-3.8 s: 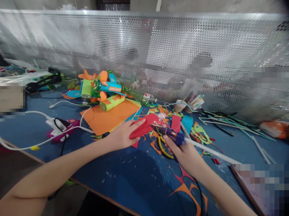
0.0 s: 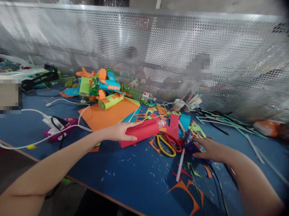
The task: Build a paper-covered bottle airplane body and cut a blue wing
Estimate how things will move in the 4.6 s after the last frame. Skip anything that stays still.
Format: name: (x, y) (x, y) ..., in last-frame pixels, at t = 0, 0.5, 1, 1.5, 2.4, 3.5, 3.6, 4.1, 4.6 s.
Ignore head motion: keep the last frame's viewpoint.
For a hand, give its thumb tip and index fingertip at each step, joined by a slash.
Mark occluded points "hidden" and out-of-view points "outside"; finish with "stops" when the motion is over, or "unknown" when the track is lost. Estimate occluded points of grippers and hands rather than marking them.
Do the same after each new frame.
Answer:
red paper-covered plastic bottle: (144, 130) (146, 142) (145, 141) (144, 141) (148, 131) (154, 129) stops
left hand: (137, 140)/(143, 122) (138, 149)/(148, 130) (138, 150)/(147, 135) (135, 151)/(144, 138) (134, 140)/(137, 122) (141, 142)/(143, 134) (141, 142)/(143, 136) (137, 131)/(136, 129) (136, 127)/(135, 120)
right hand: (193, 150)/(192, 142) (157, 148)/(151, 131) (156, 147)/(150, 136) (157, 147)/(150, 137) (162, 139)/(157, 127) (154, 146)/(148, 135) (155, 146)/(148, 135) (167, 136)/(163, 127) (180, 122)/(176, 119)

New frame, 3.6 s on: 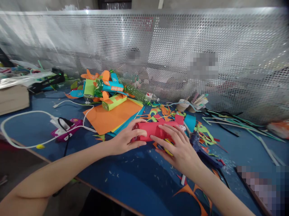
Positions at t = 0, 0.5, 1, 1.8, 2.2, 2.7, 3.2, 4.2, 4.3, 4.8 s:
red paper-covered plastic bottle: (157, 131) (156, 128) (157, 129) (155, 150) (154, 151) (151, 150) (151, 150) (154, 147) stops
left hand: (144, 144)/(146, 138) (141, 132)/(139, 131) (139, 128)/(138, 121) (151, 155)/(155, 140) (151, 154)/(158, 142) (150, 151)/(156, 141) (150, 150)/(156, 140) (152, 155)/(152, 137) (151, 157)/(151, 138) (148, 168)/(148, 133)
right hand: (159, 148)/(151, 137) (171, 138)/(167, 128) (185, 123)/(181, 120) (174, 129)/(172, 122) (170, 132)/(169, 123) (164, 139)/(165, 124) (167, 135)/(165, 126) (167, 132)/(172, 123) stops

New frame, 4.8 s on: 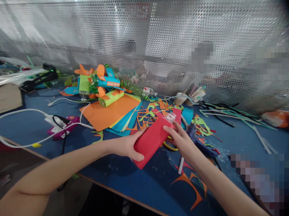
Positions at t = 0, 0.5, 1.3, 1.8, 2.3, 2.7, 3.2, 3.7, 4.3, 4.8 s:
red paper-covered plastic bottle: (153, 140) (157, 136) (162, 128) (160, 127) (161, 128) (162, 128) (163, 128) (163, 130) (161, 124) (161, 125)
left hand: (146, 160)/(146, 127) (139, 160)/(148, 127) (146, 149)/(151, 126) (147, 146)/(149, 129) (146, 143)/(152, 132) (146, 141)/(152, 132) (145, 148)/(149, 127) (143, 157)/(151, 125) (144, 139)/(143, 116) (141, 128)/(141, 114)
right hand: (165, 126)/(170, 118) (170, 122)/(170, 117) (178, 118)/(174, 116) (180, 118)/(172, 115) (178, 119)/(170, 116) (173, 121)/(170, 119) (176, 118)/(169, 117) (173, 122)/(169, 117) (173, 133)/(170, 117) (168, 136)/(166, 126)

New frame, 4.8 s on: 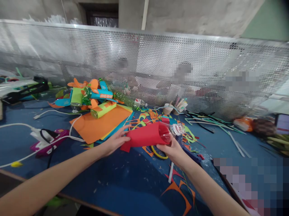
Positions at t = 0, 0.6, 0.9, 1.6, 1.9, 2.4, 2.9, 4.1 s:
red paper-covered plastic bottle: (149, 134) (149, 143) (148, 147) (145, 128) (146, 128) (148, 130) (149, 134) (145, 139)
left hand: (132, 138)/(132, 124) (130, 136)/(132, 125) (128, 130)/(133, 128) (123, 125)/(127, 121) (123, 125)/(127, 121) (125, 127)/(130, 127) (123, 125)/(132, 130) (132, 144)/(133, 132)
right hand: (155, 144)/(154, 135) (152, 160)/(148, 131) (150, 166)/(145, 134) (158, 133)/(158, 127) (160, 130)/(158, 127) (167, 124)/(160, 123) (168, 124)/(160, 128) (146, 148)/(145, 134)

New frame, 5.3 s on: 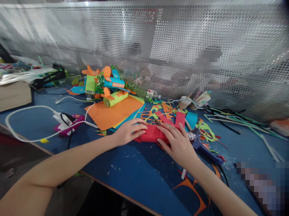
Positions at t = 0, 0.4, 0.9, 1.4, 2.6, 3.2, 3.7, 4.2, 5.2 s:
red paper-covered plastic bottle: (158, 134) (163, 136) (165, 135) (163, 134) (164, 135) (161, 137) (164, 136) stops
dark blue hot glue gun: (203, 149) (203, 149) (203, 149) (203, 149) (203, 149) (203, 149) (202, 147) (197, 148) (175, 155)
left hand: (143, 133)/(148, 130) (145, 139)/(150, 137) (148, 144)/(150, 138) (151, 149)/(152, 131) (146, 140)/(150, 133) (145, 141)/(145, 136) stops
right hand: (159, 139)/(157, 127) (154, 144)/(152, 134) (151, 144)/(150, 140) (153, 142)/(149, 141) (151, 142)/(148, 142) (163, 139)/(162, 136) (206, 154)/(207, 151) unknown

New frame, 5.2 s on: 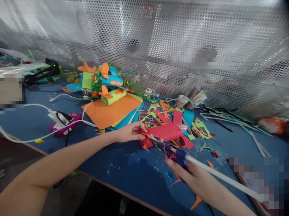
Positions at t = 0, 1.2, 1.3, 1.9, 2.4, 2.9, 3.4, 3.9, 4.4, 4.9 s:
dark blue hot glue gun: (175, 154) (175, 155) (176, 154) (217, 139) (199, 145) (201, 146) stops
right hand: (169, 160)/(168, 160) (177, 172)/(166, 164) (177, 172)/(169, 167) (206, 145)/(208, 150) (190, 145)/(192, 136) (149, 143)/(147, 131) (149, 141)/(147, 131) (149, 141)/(145, 131) (150, 143)/(146, 138) (151, 145)/(146, 142)

